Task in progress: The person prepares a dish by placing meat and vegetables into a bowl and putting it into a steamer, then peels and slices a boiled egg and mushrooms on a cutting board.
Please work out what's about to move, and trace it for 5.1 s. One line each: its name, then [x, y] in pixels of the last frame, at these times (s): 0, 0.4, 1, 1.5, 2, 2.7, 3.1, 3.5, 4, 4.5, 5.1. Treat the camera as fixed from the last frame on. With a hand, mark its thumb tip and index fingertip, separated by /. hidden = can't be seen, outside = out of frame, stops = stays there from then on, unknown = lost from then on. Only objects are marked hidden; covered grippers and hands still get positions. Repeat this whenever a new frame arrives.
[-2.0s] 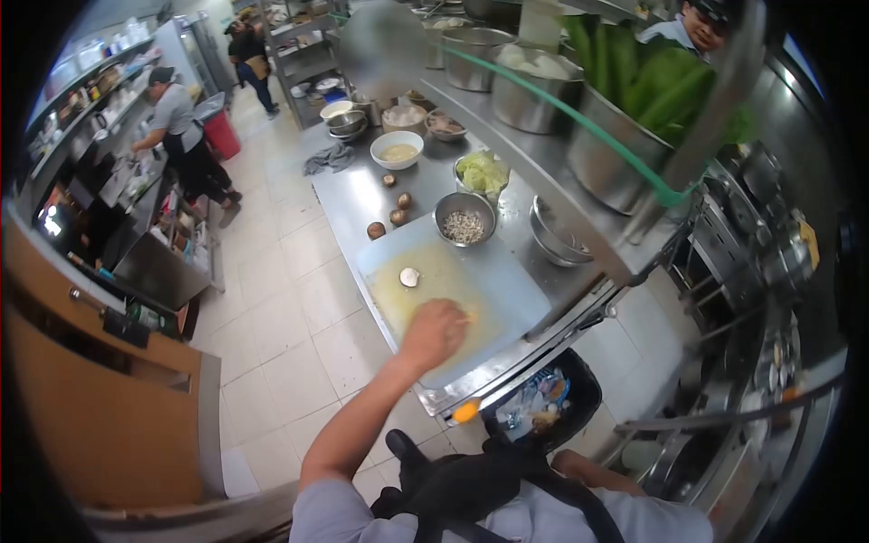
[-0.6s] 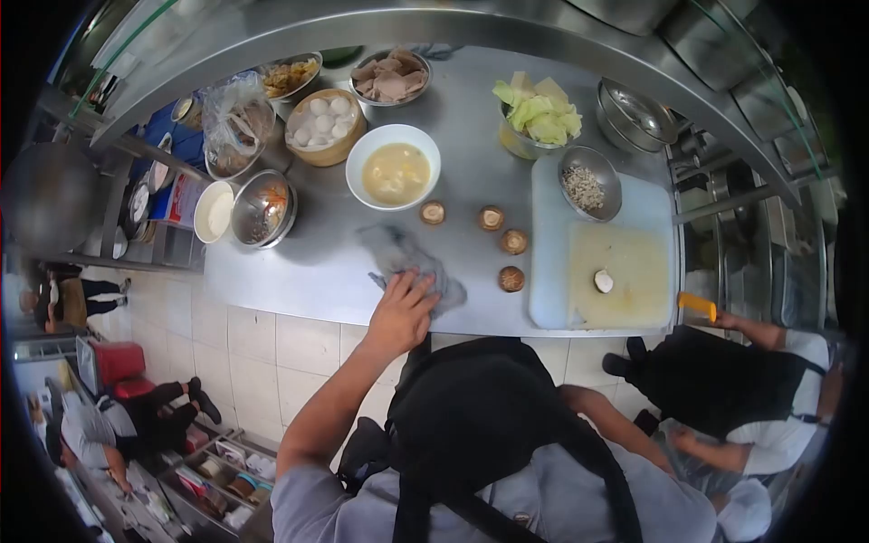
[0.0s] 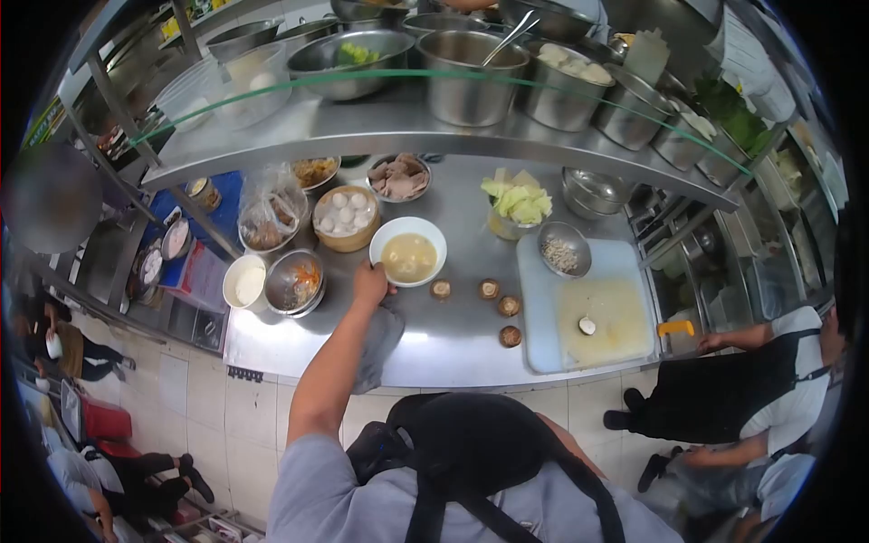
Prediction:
white bowl of soup: [407, 252] [433, 271] [516, 332] [567, 309] [550, 287] [521, 269] [520, 274] [522, 304] [505, 320] [511, 333] [553, 342]
left hand: [381, 262]/[384, 264] [388, 276]/[394, 276] [431, 327]/[431, 288] [499, 333]/[408, 245] [444, 339]/[352, 241] [418, 300]/[342, 226] [424, 259]/[368, 211] [425, 285]/[435, 260] [427, 304]/[438, 292] [425, 323]/[436, 302] [463, 337]/[451, 268]
right hand: [531, 426]/[522, 416] [515, 363]/[519, 334] [548, 414]/[573, 306] [619, 409]/[594, 341] [605, 438]/[595, 370] [558, 412]/[565, 313] [552, 403]/[561, 294] [549, 393]/[570, 283] [537, 391]/[567, 295] [543, 409]/[576, 305] [567, 435]/[605, 320]

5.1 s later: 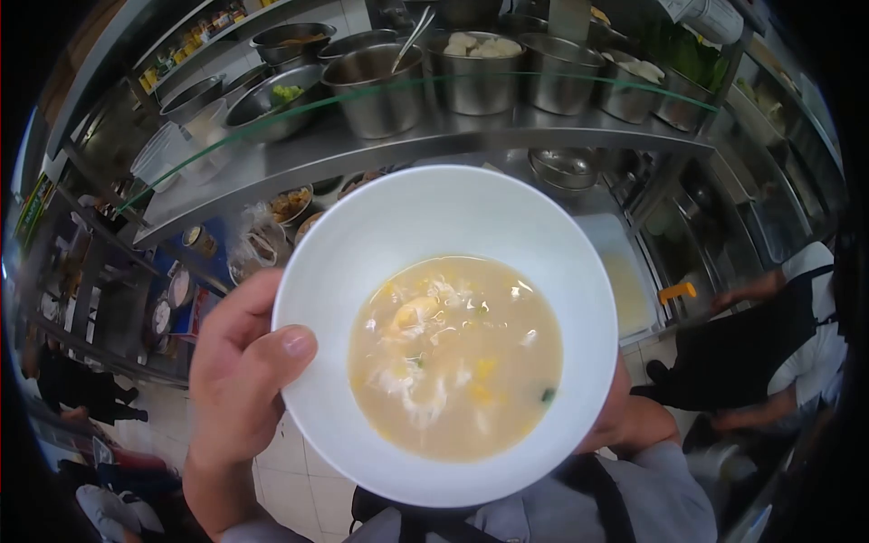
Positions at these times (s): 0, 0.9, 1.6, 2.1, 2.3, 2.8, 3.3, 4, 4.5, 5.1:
white bowl of soup: [445, 335] [431, 295] [409, 276] [389, 319] [386, 334] [376, 293] [377, 274] stops
left hand: [303, 336]/[325, 279] [292, 319]/[291, 257] [268, 316]/[281, 258] [274, 318]/[295, 284] [321, 339]/[336, 327] [348, 312]/[357, 309] [345, 296]/[349, 295] [640, 262]/[641, 250] [761, 184]/[762, 178] [788, 110]/[788, 104]
right hand: [510, 430]/[536, 303] [512, 437]/[518, 317] [496, 436]/[489, 335] [452, 424]/[468, 291] [437, 393]/[453, 291] [466, 390]/[471, 363] [501, 413]/[501, 407] [638, 400]/[631, 399] [716, 329]/[711, 330] [760, 264]/[756, 258]

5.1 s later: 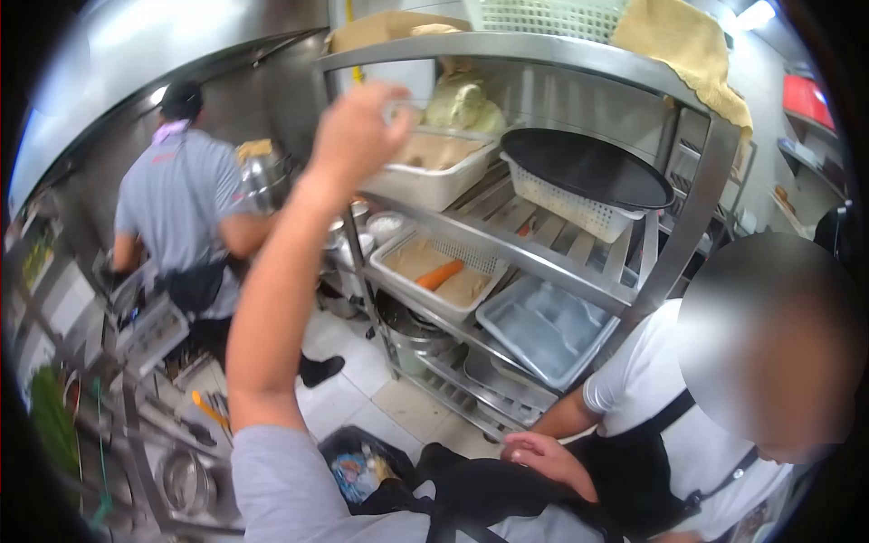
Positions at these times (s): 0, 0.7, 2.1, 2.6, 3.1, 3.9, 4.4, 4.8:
boiled egg: hidden hidden [399, 296] [235, 492] [229, 542] outside outside outside
left hand: [404, 109]/[402, 91] outside [418, 302]/[394, 286] [255, 529]/[230, 517] outside outside outside [280, 540]/[284, 533]
right hand: [512, 456]/[504, 439] [535, 271]/[539, 263] [418, 319]/[427, 273] [242, 503]/[215, 474] outside/[216, 530] outside outside outside

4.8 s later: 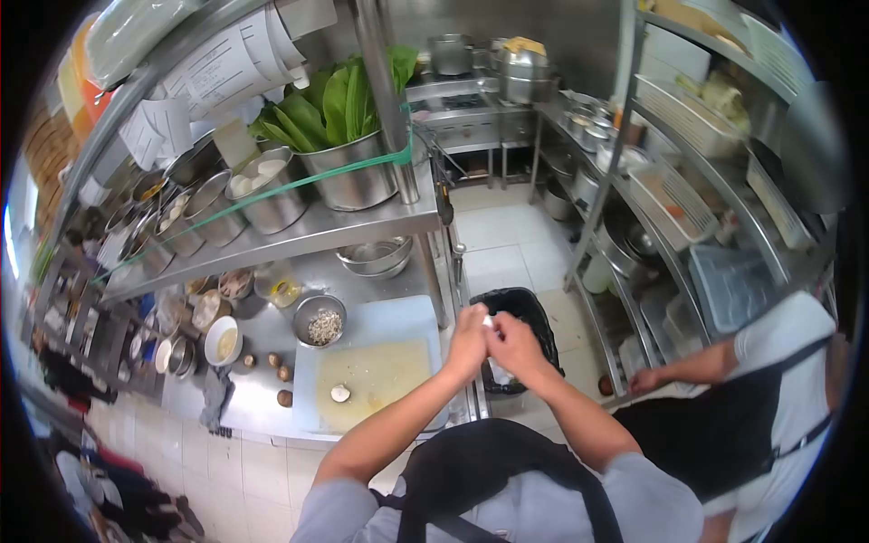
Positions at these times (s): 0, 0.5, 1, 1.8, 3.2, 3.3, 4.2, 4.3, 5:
boiled egg: [486, 322] [524, 281] [509, 274] [513, 272] [509, 272] [510, 272] [514, 267] [510, 270] [514, 275]
left hand: [478, 312]/[482, 310] [515, 265]/[516, 272] [494, 252]/[506, 258] [502, 246]/[517, 259] [506, 237]/[508, 264] [506, 236]/[510, 263] [507, 246]/[510, 257] [506, 245]/[512, 257] [505, 257]/[509, 263]
right hand: [481, 329]/[492, 331] [529, 284]/[533, 288] [519, 272]/[521, 282] [523, 266]/[523, 275] [516, 272]/[517, 282] [520, 265]/[515, 279] [522, 265]/[521, 274] [527, 269]/[524, 273] [518, 280]/[520, 279]

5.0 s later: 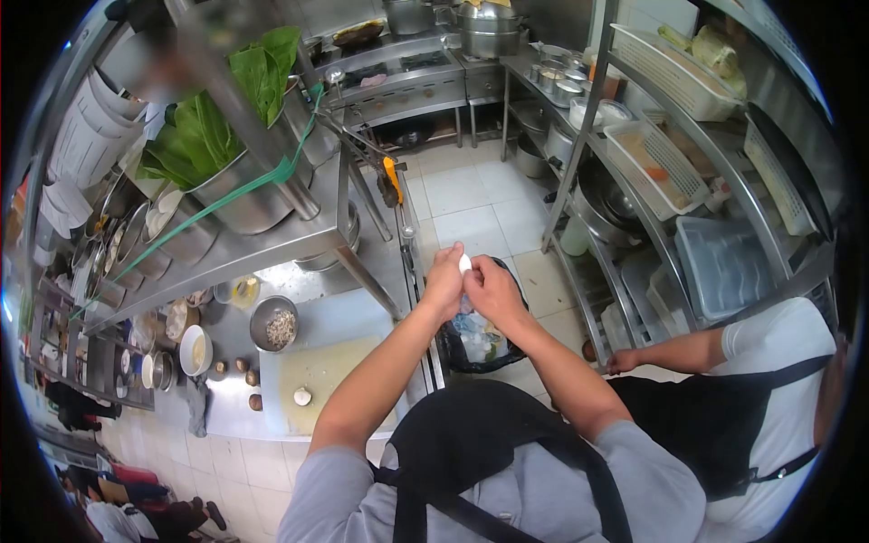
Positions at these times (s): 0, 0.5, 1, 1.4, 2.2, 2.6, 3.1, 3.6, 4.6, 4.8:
boiled egg: [464, 265] [456, 264] [462, 263] [462, 258] [456, 257] [460, 260] [466, 262] [458, 257] [452, 277] [446, 329]
left hand: [454, 243]/[461, 249] [448, 238]/[460, 247] [466, 255]/[469, 248] [466, 255]/[470, 250] [452, 250]/[454, 242] [461, 256]/[463, 243] [470, 269]/[463, 242] [455, 257]/[457, 239] [441, 274]/[457, 257] [451, 333]/[459, 320]
right hand: [468, 273]/[471, 269] [477, 259]/[480, 258] [481, 256]/[477, 265] [475, 260]/[476, 271] [491, 250]/[494, 253] [481, 255]/[482, 261] [482, 254]/[482, 253] [475, 259]/[474, 264] [493, 266]/[498, 273] [482, 283]/[484, 283]

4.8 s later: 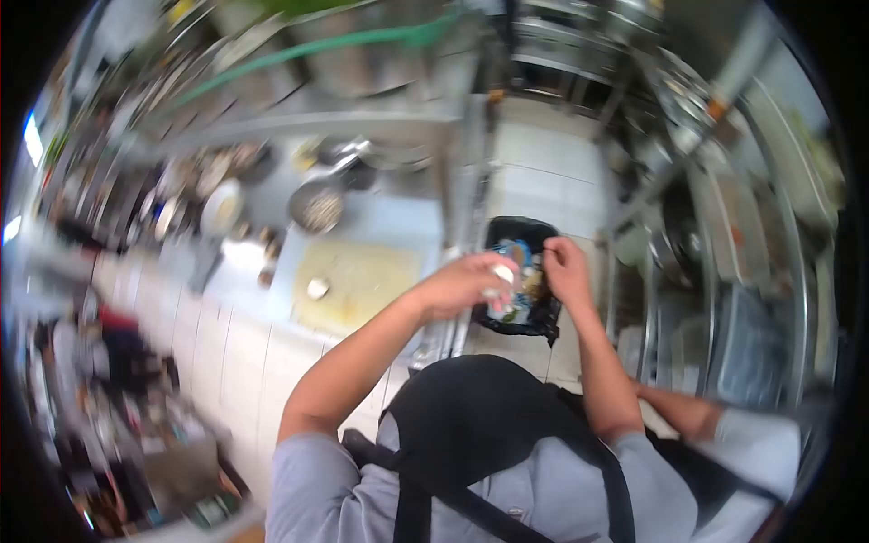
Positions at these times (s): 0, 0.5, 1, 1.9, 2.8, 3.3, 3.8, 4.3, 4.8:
boiled egg: [501, 277] [314, 359] [314, 349] [346, 302] [375, 315] [374, 314] [372, 312] [372, 312] [359, 315]
yellow-handled knife: [473, 287] [471, 308] [470, 328] [412, 340] [394, 372] [389, 372] [385, 365] [386, 362] [378, 368]
left hand: [506, 283]/[517, 273] [318, 366]/[321, 347] [314, 357]/[324, 342] [344, 312]/[351, 297] [371, 325]/[370, 313] [370, 326]/[371, 313] [369, 325]/[368, 313] [365, 327]/[365, 312] [356, 329]/[355, 316]
right hand: [547, 247]/[548, 248] [432, 277]/[436, 272] [469, 352]/[480, 348] [404, 371]/[418, 364] [403, 441]/[402, 401] [395, 439]/[396, 399] [389, 427]/[391, 386] [391, 421]/[390, 382] [384, 429]/[385, 391]

